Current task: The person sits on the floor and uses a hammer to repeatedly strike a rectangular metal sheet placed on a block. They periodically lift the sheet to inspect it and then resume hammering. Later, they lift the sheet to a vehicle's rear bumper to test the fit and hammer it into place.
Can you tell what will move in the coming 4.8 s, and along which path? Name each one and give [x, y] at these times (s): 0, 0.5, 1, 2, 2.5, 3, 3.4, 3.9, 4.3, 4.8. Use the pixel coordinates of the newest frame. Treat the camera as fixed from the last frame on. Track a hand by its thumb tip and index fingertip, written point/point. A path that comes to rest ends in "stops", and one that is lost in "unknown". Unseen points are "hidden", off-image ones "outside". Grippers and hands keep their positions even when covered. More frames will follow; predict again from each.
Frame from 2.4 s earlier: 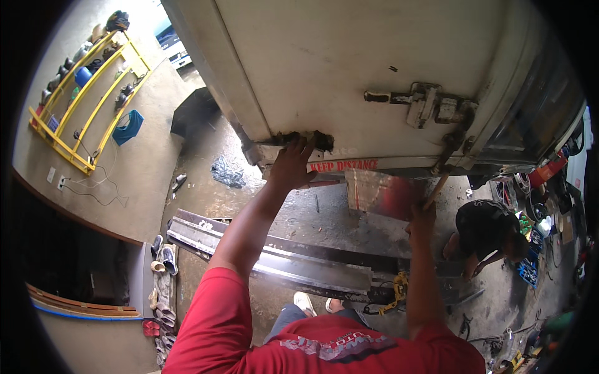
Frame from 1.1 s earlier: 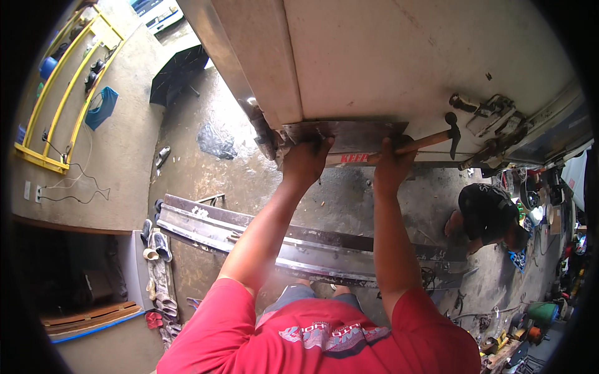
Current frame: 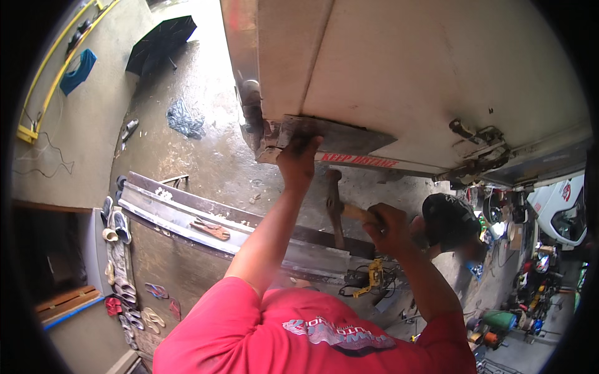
wooden-handled hammer: [356, 213] [358, 200] [345, 156] [344, 163] [373, 207] [359, 190] [351, 189] [347, 184] [349, 161] [376, 180]
left hand: [319, 138]/[313, 138] [329, 135]/[321, 134] [328, 133]/[319, 133] [315, 136]/[311, 133] [307, 136]/[305, 134] [318, 134]/[314, 137] [328, 131]/[326, 136] [326, 132]/[326, 132] [317, 137]/[320, 134] [301, 129]/[310, 125]
right hand: [362, 226]/[369, 214] [374, 211]/[383, 192] [368, 174]/[378, 161] [361, 179]/[372, 167] [386, 217]/[396, 203] [372, 201]/[382, 185] [365, 203]/[375, 184] [363, 176]/[370, 159] [367, 177]/[380, 168] [392, 193]/[402, 183]

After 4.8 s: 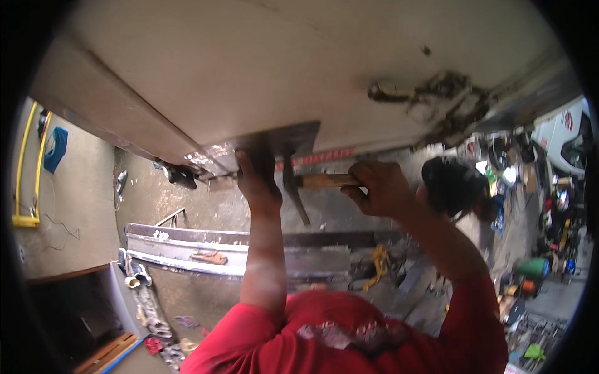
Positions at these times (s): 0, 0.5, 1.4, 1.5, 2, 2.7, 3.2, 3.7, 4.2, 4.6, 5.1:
wooden-handled hammer: [324, 181] [327, 208] [291, 189] [289, 189] [286, 185] [289, 183] [288, 181] [319, 178] [310, 188] [308, 195] [301, 183]
metal door hinge strap: [178, 174] [178, 174] [178, 174] [178, 174] [178, 174] [182, 212] [228, 198] [235, 167] [237, 162] stops
left hand: [234, 151]/[250, 140] [235, 150]/[250, 142] [243, 150]/[255, 148] [249, 157]/[257, 153] [173, 178]/[162, 147] [190, 225]/[180, 225] [199, 192]/[230, 178] [194, 170]/[239, 150] [194, 168]/[243, 159] [191, 169]/[241, 158] [232, 163]/[256, 153]
right hand: [347, 190]/[357, 175] [334, 225]/[333, 215] [302, 198]/[285, 197] [302, 198]/[286, 197] [296, 197]/[281, 196] [299, 197]/[286, 195] [299, 197]/[291, 200] [325, 203]/[322, 191] [309, 211]/[305, 210] [309, 213]/[304, 216] [308, 201]/[299, 206]

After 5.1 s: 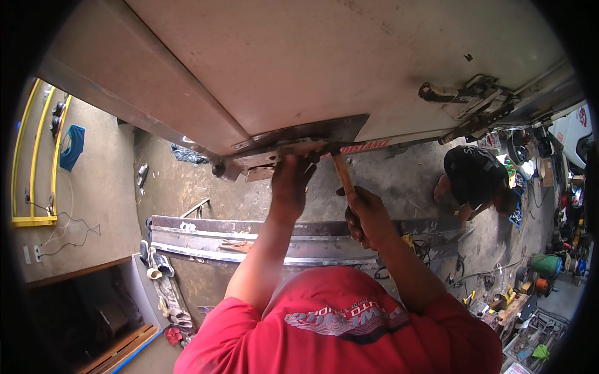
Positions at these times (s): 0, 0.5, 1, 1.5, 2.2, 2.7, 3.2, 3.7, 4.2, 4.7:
rectangular metal sheet: [304, 135] [301, 130] [301, 133] [305, 136] [289, 135] [298, 133] [293, 128] [291, 131] [291, 132] [287, 126]
wooden-handled hammer: [343, 174] [345, 173] [364, 195] [363, 176] [330, 176] [367, 180] [306, 169] [295, 171] [316, 159] [336, 163]
metal door hinge strap: [279, 152] [277, 153] [281, 152] [282, 153] [258, 147] [272, 152] [264, 155] [261, 155] [264, 154] [261, 149]
left hand: [274, 154]/[294, 144] [296, 140]/[312, 142] [293, 138]/[298, 141] [296, 140]/[301, 147] [269, 143]/[279, 138] [285, 142]/[292, 139] [290, 146]/[291, 139] [273, 148]/[284, 141] [273, 148]/[285, 139] [271, 142]/[286, 138]
right hand: [350, 192]/[340, 196] [351, 190]/[345, 195] [374, 213]/[378, 203] [386, 179]/[388, 164] [339, 158]/[359, 135] [353, 195]/[359, 189] [305, 179]/[314, 165] [296, 179]/[302, 161] [309, 173]/[312, 161] [339, 163]/[318, 171]

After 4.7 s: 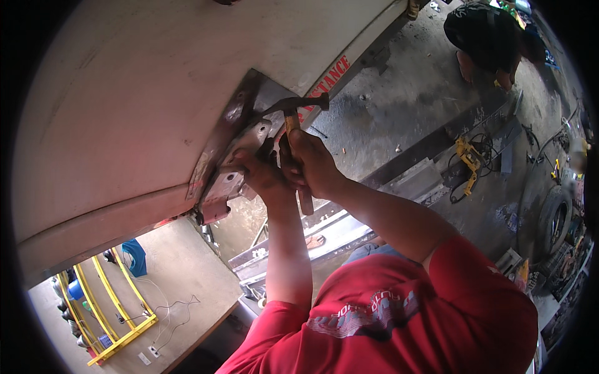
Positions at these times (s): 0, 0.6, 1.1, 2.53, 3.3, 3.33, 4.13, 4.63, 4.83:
rectangular metal sheet: [239, 129] [232, 129] [234, 129] [220, 140] [239, 130] [246, 127] [286, 151] [402, 207] [395, 224]
wooden-handled hammer: [293, 131] [300, 123] [312, 135] [292, 139] [291, 121] [295, 117] [356, 149] [450, 231] [443, 249]
metal door hinge strap: [234, 166] [233, 164] [234, 168] [214, 177] [226, 162] [232, 158] [243, 194] [206, 232] [211, 241]
left hand: [229, 158]/[253, 136] [226, 158]/[256, 142] [224, 157]/[244, 139] [210, 167]/[230, 164] [206, 169]/[236, 148] [207, 168]/[238, 148] [223, 199]/[252, 194] [203, 258]/[202, 250] [209, 249]/[187, 234]
right hand: [294, 129]/[283, 152] [300, 122]/[291, 149] [309, 135]/[308, 155] [290, 149]/[295, 138] [270, 109]/[289, 99] [274, 108]/[291, 98] [330, 141]/[331, 125] [438, 214]/[441, 204] [433, 232]/[435, 222]

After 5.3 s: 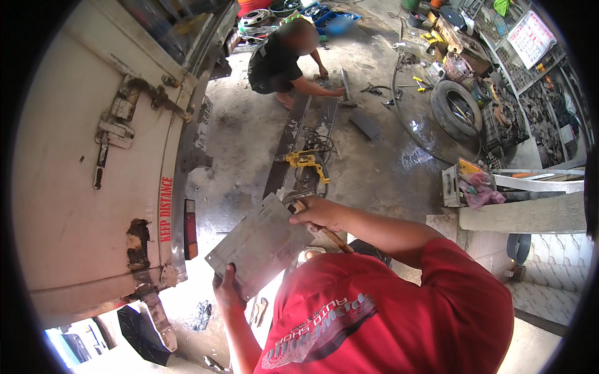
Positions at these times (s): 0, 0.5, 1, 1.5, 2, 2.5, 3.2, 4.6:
rectangular metal sheet: [259, 246] [288, 224] [302, 216] [295, 224] [285, 237] [295, 225] [304, 216] [308, 213]
wooden-handled hammer: [316, 224] [425, 232] [432, 261] [419, 232] [424, 239] [425, 229] hidden hidden
left hand: [230, 266]/[228, 256] [263, 236]/[262, 231] [278, 224]/[274, 218] [266, 238]/[264, 232] [259, 256]/[261, 248] [257, 255]/[266, 240] [259, 252]/[270, 240] [265, 245]/[282, 228]
right hand: [289, 220]/[290, 214] [410, 217]/[410, 217] [429, 264]/[429, 267] [416, 236]/[417, 236] [423, 244]/[424, 246] [424, 232]/[424, 232] [425, 223]/[428, 225] [430, 212]/[434, 215]

